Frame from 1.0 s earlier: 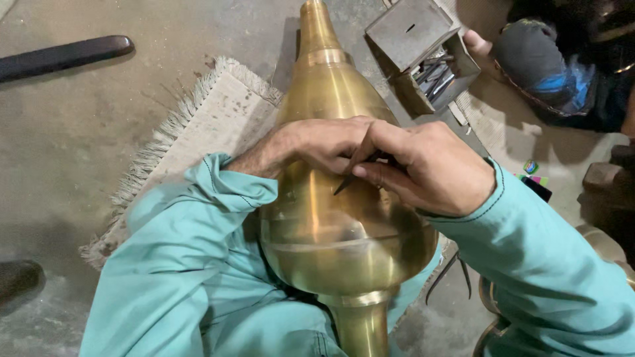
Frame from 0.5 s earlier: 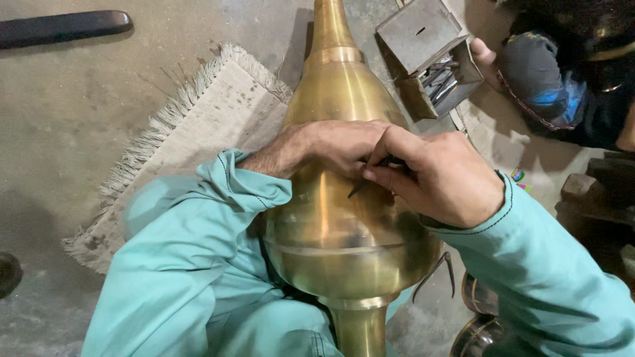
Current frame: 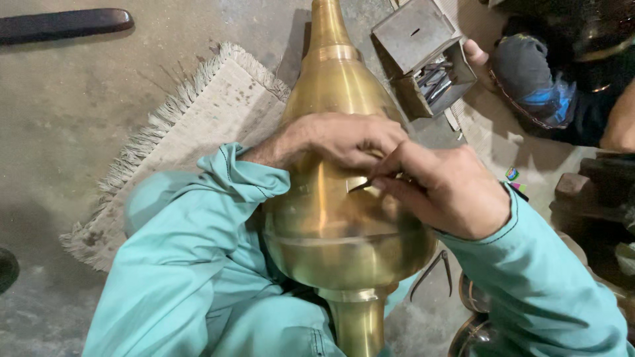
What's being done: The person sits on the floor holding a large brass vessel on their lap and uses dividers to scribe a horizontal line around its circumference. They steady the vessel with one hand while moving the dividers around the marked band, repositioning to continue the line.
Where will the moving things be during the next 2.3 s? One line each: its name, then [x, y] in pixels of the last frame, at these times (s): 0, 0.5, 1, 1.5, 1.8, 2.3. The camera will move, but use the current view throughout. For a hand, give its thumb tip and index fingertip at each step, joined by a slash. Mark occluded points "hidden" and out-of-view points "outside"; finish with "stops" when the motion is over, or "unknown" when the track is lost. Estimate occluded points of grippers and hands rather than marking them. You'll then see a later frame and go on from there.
large brass vessel: [345, 180] [348, 184] [375, 178] [347, 179] [353, 182] [417, 200]
black metal dividers: [382, 177] [473, 172] [468, 173] [426, 180] [468, 185] [481, 211]
left hand: [393, 181]/[391, 177] [292, 71]/[324, 86] [335, 71]/[361, 88] [310, 87]/[332, 96] [311, 92]/[302, 73] [449, 217]/[465, 194]
right hand: [385, 183]/[391, 171] [489, 175]/[475, 174] [474, 168]/[460, 169] [438, 179]/[429, 178] [492, 193]/[481, 187] [477, 216]/[496, 194]

